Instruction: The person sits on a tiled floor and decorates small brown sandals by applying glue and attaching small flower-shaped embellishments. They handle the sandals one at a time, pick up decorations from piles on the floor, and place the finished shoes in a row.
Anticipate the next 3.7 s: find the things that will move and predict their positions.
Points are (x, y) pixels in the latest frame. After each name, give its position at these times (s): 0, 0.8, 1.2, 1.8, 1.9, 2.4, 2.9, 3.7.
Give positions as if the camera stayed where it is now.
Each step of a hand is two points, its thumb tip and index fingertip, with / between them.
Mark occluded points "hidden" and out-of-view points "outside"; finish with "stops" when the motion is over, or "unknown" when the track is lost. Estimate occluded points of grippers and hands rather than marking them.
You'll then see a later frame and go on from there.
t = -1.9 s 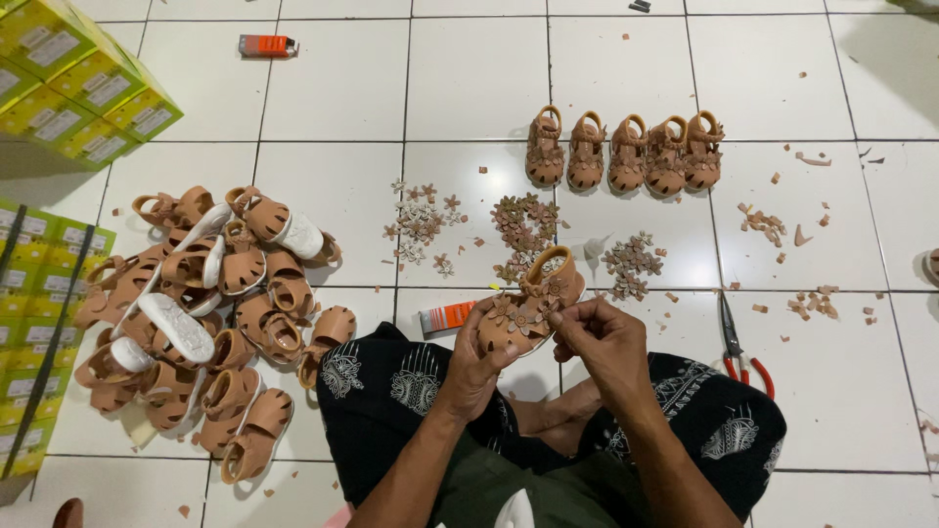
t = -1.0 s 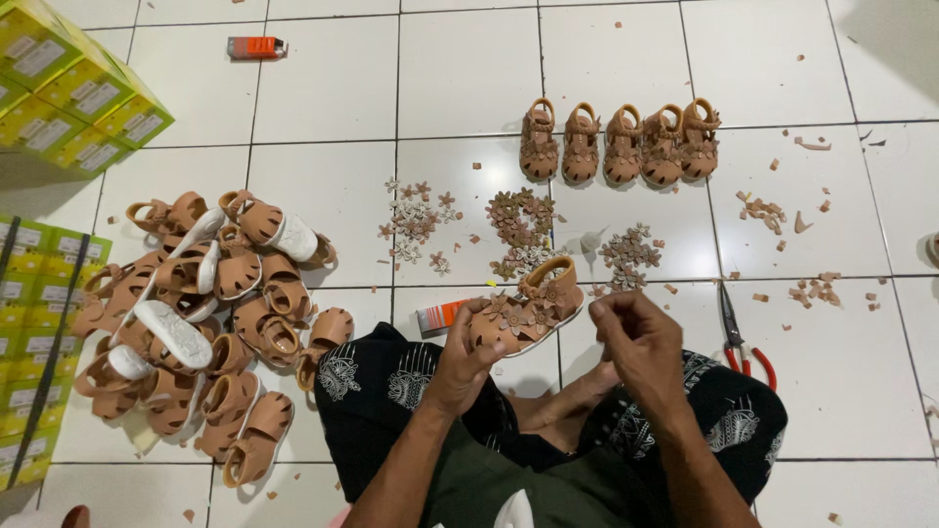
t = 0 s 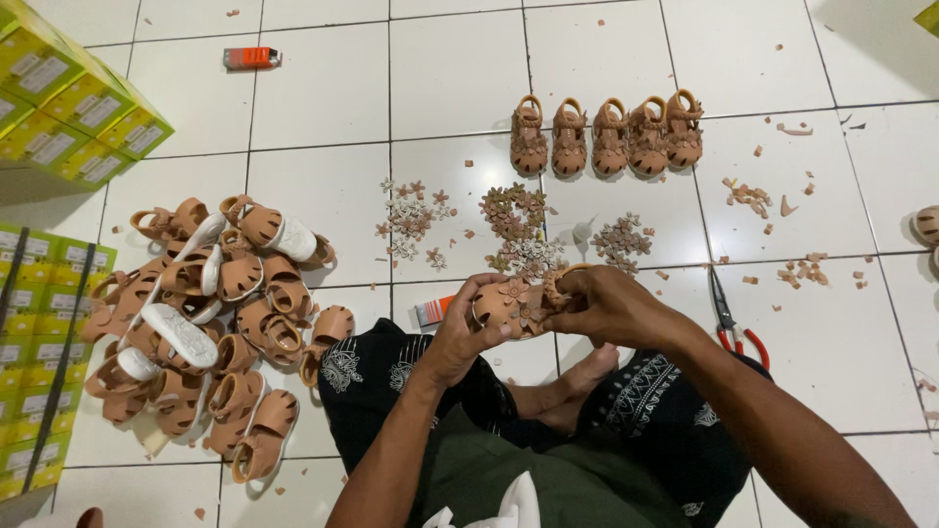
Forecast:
brown sandal with flowers: (525, 304) (534, 305) (532, 308) (529, 301) (515, 296) (520, 275) (509, 278) (494, 68)
left hand: (506, 333)/(504, 281) (513, 332)/(513, 282) (503, 329)/(509, 283) (505, 321)/(502, 280) (491, 308)/(494, 277) (511, 328)/(493, 289) (514, 326)/(478, 283) (504, 70)/(486, 51)
right hand: (549, 331)/(564, 320) (555, 330)/(564, 328) (562, 334)/(577, 333) (545, 319)/(554, 314) (550, 306)/(552, 274) (552, 298)/(558, 281) (542, 313)/(543, 296) (622, 226)/(626, 220)

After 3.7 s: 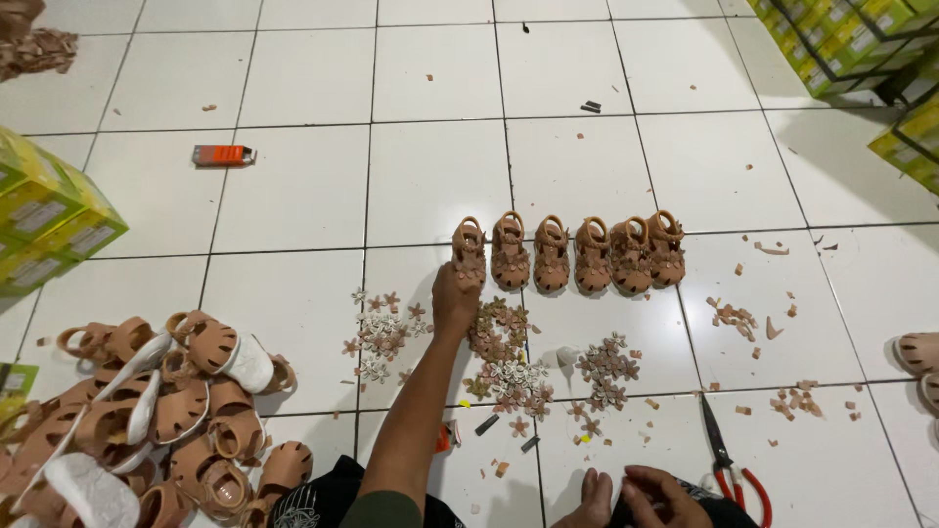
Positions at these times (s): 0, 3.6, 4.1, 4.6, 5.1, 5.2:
brown sandal with white sole: (204, 339) (204, 339) (204, 339) (203, 328) (222, 310) (256, 304)
left hand: (479, 277)/(458, 250) outside (509, 418)/(503, 354) (261, 326)/(201, 299) (265, 322)/(220, 278) (292, 330)/(250, 282)
right hand: (626, 480)/(629, 464) (520, 414)/(521, 363) (511, 410)/(507, 359) (509, 409)/(509, 361) (506, 407)/(506, 362) (499, 410)/(501, 364)

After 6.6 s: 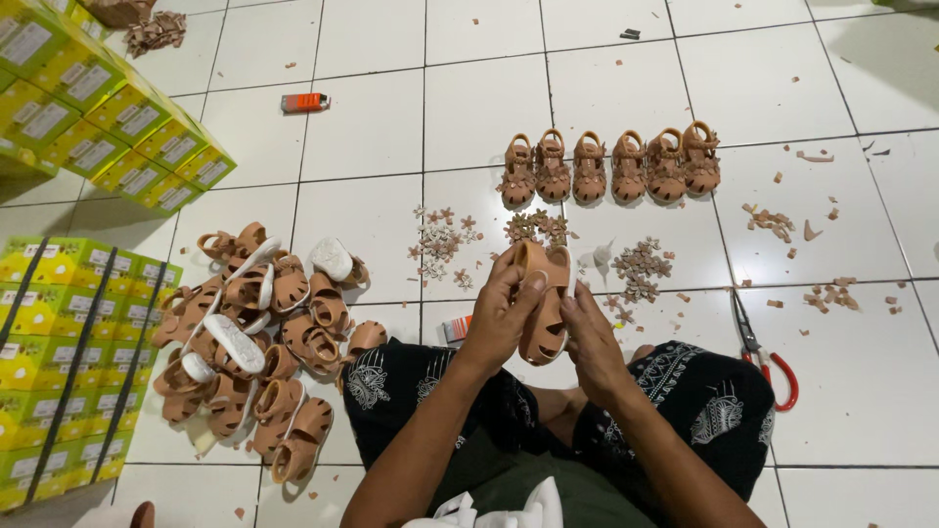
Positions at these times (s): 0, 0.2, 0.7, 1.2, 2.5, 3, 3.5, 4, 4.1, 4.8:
brown sandal with white sole: (541, 304) (545, 302) (538, 282) (520, 271) (533, 243) stops
small white glue bottle: (602, 258) (602, 258) (602, 258) (602, 258) (639, 306) (624, 304) (619, 302) stops
left hand: (539, 280)/(546, 289) (509, 269)/(529, 259) (550, 334)/(523, 284) (492, 260)/(529, 259) (501, 236)/(546, 227) stops
right hand: (567, 300)/(556, 274) (576, 295)/(553, 277) (572, 285)/(551, 282) (582, 256)/(594, 252) (638, 315)/(648, 294) (616, 317)/(628, 293) (610, 314)/(621, 291) (609, 309)/(621, 286) (608, 307)/(621, 283) (615, 304)/(623, 280)

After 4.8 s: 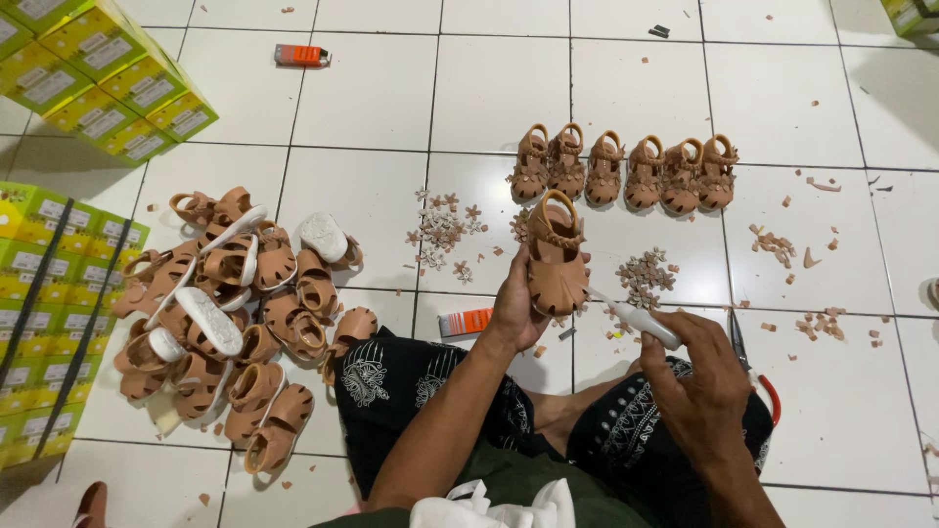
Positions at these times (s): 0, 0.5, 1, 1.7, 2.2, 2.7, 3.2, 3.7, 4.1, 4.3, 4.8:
brown sandal with white sole: (556, 254) (556, 255) (555, 254) (556, 253) (556, 252) (523, 251) (517, 241) (515, 250) (494, 244) stops
small white glue bottle: (643, 321) (641, 323) (642, 323) (640, 323) (639, 321) (644, 258) (611, 243) stops
left hand: (523, 245)/(567, 240) (523, 244)/(569, 241) (522, 244)/(567, 241) (522, 244)/(568, 240) (522, 242)/(570, 240) (492, 243)/(530, 239) (490, 231)/(532, 229) (487, 240)/(527, 235) (465, 233)/(514, 231) stops
right hand: (646, 337)/(658, 314) (645, 337)/(657, 315) (645, 339)/(659, 317) (643, 340)/(657, 316) (642, 338)/(656, 316) (634, 265)/(640, 254) (604, 232)/(615, 234) (595, 265)/(599, 261) (519, 278)/(525, 268) (523, 274)/(530, 271) (543, 256)/(539, 255)

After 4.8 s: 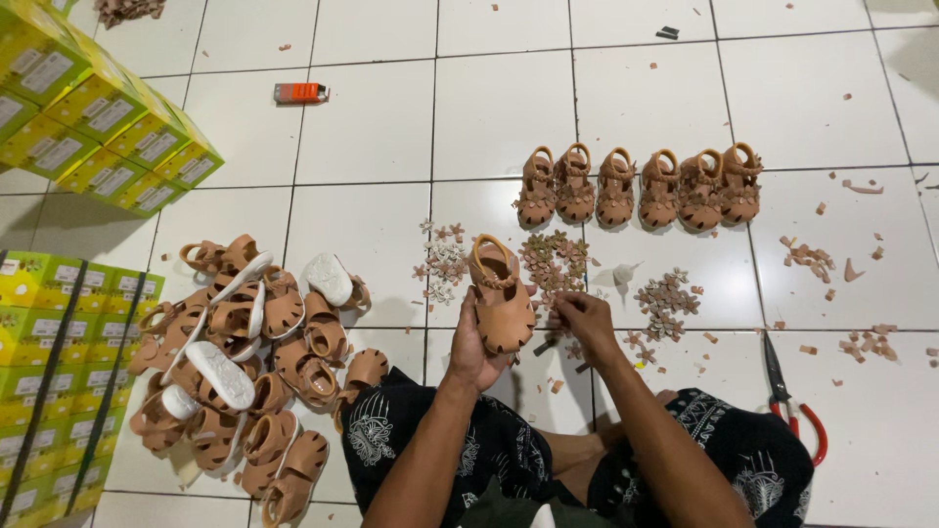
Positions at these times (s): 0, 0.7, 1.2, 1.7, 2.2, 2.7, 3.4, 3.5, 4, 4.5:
brown sandal with white sole: (500, 295) (549, 315) (558, 322) (561, 323) (561, 324) (564, 326) (576, 338) (574, 340) (584, 355) (587, 354)
small brown flower embellishment: (555, 307) (584, 367) (568, 356) (567, 352) (567, 351) (568, 351) (574, 367) (574, 367) (577, 387) (583, 387)
left hand: (469, 290)/(513, 281) (514, 306)/(562, 301) (525, 314)/(575, 308) (527, 314)/(578, 308) (527, 313)/(575, 307) (532, 316)/(578, 316) (545, 321)/(591, 324) (546, 323)/(588, 325) (555, 334)/(594, 343) (564, 331)/(606, 337)
right hand: (553, 296)/(549, 293) (598, 370)/(589, 357) (581, 368)/(581, 361) (581, 358)/(582, 355) (581, 355)/(583, 354) (596, 355)/(596, 342) (585, 377)/(579, 360) (587, 374)/(584, 375) (588, 396)/(585, 400) (597, 395)/(593, 395)

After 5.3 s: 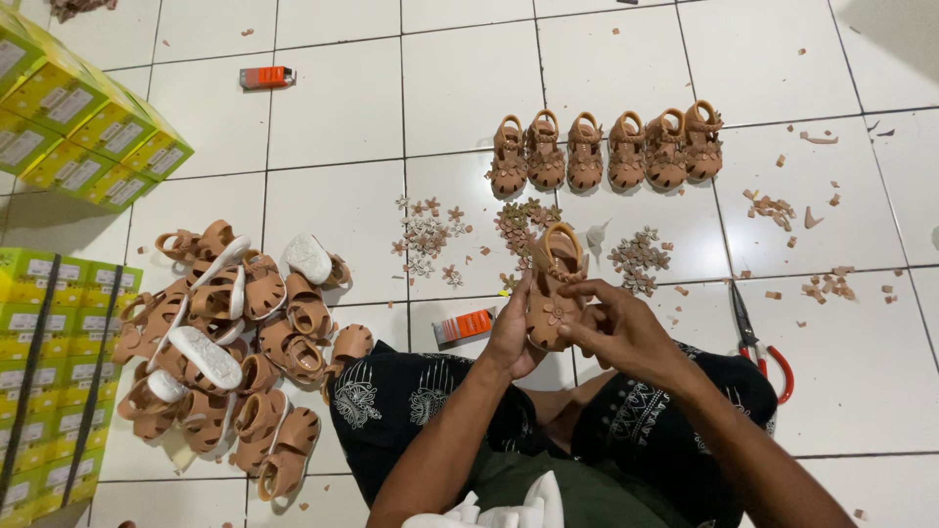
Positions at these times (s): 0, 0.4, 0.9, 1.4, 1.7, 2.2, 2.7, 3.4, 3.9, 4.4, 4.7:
brown sandal with white sole: (556, 287) (548, 288) (541, 287) (509, 276) (499, 275) (527, 300) (532, 294) stops
small white glue bottle: (594, 236) (594, 236) (594, 236) (594, 236) (601, 231) (650, 280) (629, 294) (624, 283) stops
small brown flower embellishment: (556, 311) (552, 310) (541, 308) (509, 299) (495, 295) (503, 318) (507, 310) stops
left hand: (524, 273)/(567, 276) (516, 276)/(560, 272) (510, 275)/(556, 272) (479, 267)/(518, 264) (475, 266)/(508, 258) (503, 295)/(537, 288) (508, 288)/(540, 282) (512, 277)/(543, 274) stops
right hand: (566, 329)/(566, 305) (571, 315)/(571, 304) (602, 299)/(597, 296) (583, 229)/(618, 210) (587, 224)/(606, 221) (648, 299)/(647, 280) (628, 307)/(630, 281) (618, 297)/(622, 268) stops

